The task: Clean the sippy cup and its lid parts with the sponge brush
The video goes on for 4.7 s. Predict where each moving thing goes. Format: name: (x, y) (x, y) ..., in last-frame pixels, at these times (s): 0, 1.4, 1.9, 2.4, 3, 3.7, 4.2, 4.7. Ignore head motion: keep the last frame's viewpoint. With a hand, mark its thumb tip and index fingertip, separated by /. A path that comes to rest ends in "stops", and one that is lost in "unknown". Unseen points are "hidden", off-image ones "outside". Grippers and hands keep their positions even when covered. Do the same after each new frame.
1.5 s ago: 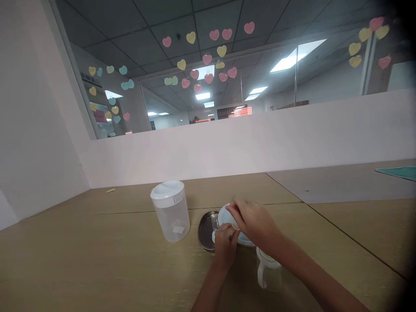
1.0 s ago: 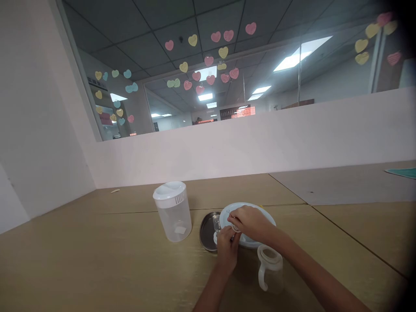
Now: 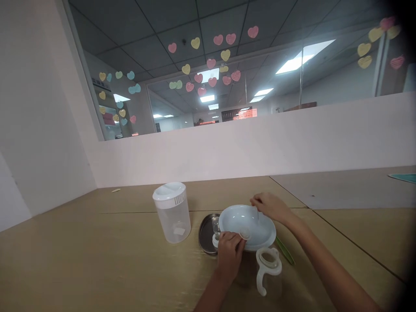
silicone spout with straw: (245, 233) (243, 231) (243, 223) (250, 226) (243, 227) (223, 235) hidden hidden
white screw collar ring: (216, 240) hidden hidden (215, 228) (237, 229) (226, 233) stops
left hand: (243, 238)/(246, 244) (215, 236)/(220, 230) (216, 236)/(220, 231) (211, 226)/(213, 228) (231, 236)/(233, 232) (220, 233)/(226, 238) (227, 223)/(231, 229) (222, 223)/(230, 231)
right hand: (252, 198)/(255, 207) (249, 231)/(245, 233) (247, 222)/(246, 226) (260, 244)/(248, 229) (248, 250)/(241, 226) (228, 244)/(223, 233) (230, 234)/(228, 229) (229, 234)/(225, 227)

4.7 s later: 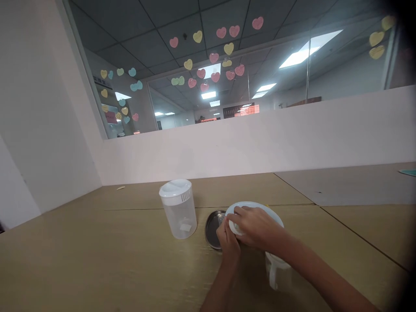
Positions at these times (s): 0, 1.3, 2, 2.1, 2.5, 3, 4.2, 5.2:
clear sippy cup with white handles: (278, 270) (278, 270) (274, 264) (274, 264) (270, 264) stops
silicone spout with straw: hidden (243, 224) (258, 201) (260, 203) (269, 225) (264, 231) hidden hidden
white screw collar ring: (235, 227) (250, 221) (269, 201) (269, 205) (269, 235) (267, 242) (270, 245) (268, 242)
left hand: (229, 218)/(236, 227) (239, 225)/(244, 231) (288, 277)/(267, 228) (285, 275)/(267, 229) (268, 263)/(255, 223) (273, 268)/(260, 225) (277, 274)/(270, 242) (275, 273)/(269, 237)
right hand: (237, 230)/(232, 223) (252, 229)/(244, 220) (262, 202)/(259, 204) (263, 206)/(260, 210) (270, 230)/(268, 228) (272, 234)/(262, 235) (262, 231)/(259, 227) (270, 250)/(250, 222)

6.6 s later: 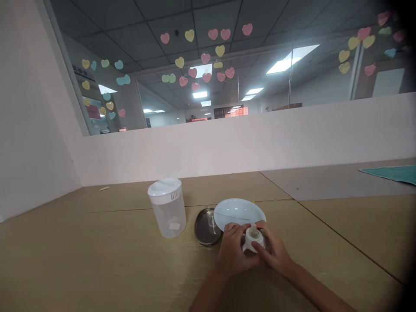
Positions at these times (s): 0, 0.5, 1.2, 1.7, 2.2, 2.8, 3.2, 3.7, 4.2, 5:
clear dome cap: (211, 222) (211, 222) (211, 222) (209, 223) (233, 228) (252, 232) stops
left hand: (257, 257)/(253, 229) (260, 258)/(249, 221) (209, 224)/(208, 211) (211, 226)/(208, 218) (237, 235)/(227, 224) (257, 249)/(250, 228) (258, 252)/(254, 225) (257, 248)/(254, 224) (255, 245)/(253, 225) (269, 263)/(250, 225)
right hand: (255, 243)/(253, 230) (251, 239)/(252, 231) (254, 241)/(251, 230) (254, 241)/(251, 230) (254, 241)/(253, 225) (257, 243)/(258, 221) stops

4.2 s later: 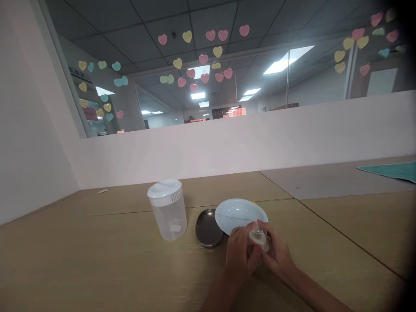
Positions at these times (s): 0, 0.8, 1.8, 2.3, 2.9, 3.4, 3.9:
clear dome cap: (258, 234) (257, 233) (269, 235) (291, 235) (254, 219) (234, 217) (234, 217)
left hand: (258, 247)/(255, 226) (273, 265)/(252, 226) (274, 262)/(256, 245) (276, 266)/(257, 243) (276, 265)/(256, 241) (275, 264)/(257, 241) (262, 257)/(257, 241)
right hand: (258, 243)/(258, 224) (263, 240)/(258, 221) (270, 245)/(265, 226) (285, 242)/(289, 221) (266, 220)/(270, 207) (266, 223)/(260, 222) (256, 245)/(254, 237)

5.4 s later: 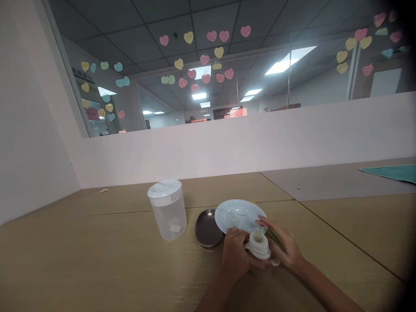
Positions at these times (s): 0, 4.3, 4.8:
clear sippy cup with white handles: (259, 258) (268, 261) (268, 261)
silicone spout with straw: (259, 236) (300, 219) (305, 219)
white screw collar ring: (259, 244) (292, 217) (296, 217)
right hand: (268, 239)/(260, 219) (281, 212)/(297, 213) (281, 214)/(296, 213)

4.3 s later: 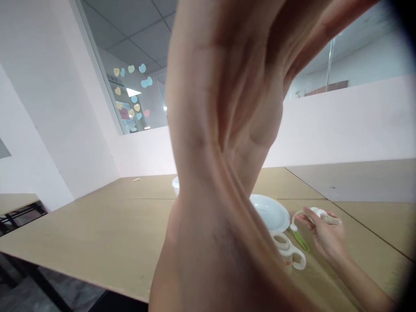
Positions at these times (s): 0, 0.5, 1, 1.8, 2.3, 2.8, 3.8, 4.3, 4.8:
silicone spout with straw: (328, 218) (335, 219) (324, 214) (282, 218) (288, 207) (282, 200) hidden hidden hidden
white screw collar ring: (318, 215) (323, 216) (315, 211) (277, 219) (282, 205) (276, 198) (272, 221) stops
clear dome cap: hidden hidden hidden (248, 209) (256, 212) (262, 213) (263, 218) stops
right hand: (305, 209)/(325, 211) (305, 211)/(324, 212) (300, 208)/(315, 204) (270, 220)/(274, 213) (276, 209)/(276, 196) (275, 201)/(274, 190) (271, 212)/(260, 205) (273, 209)/(266, 218) (273, 208)/(264, 217)

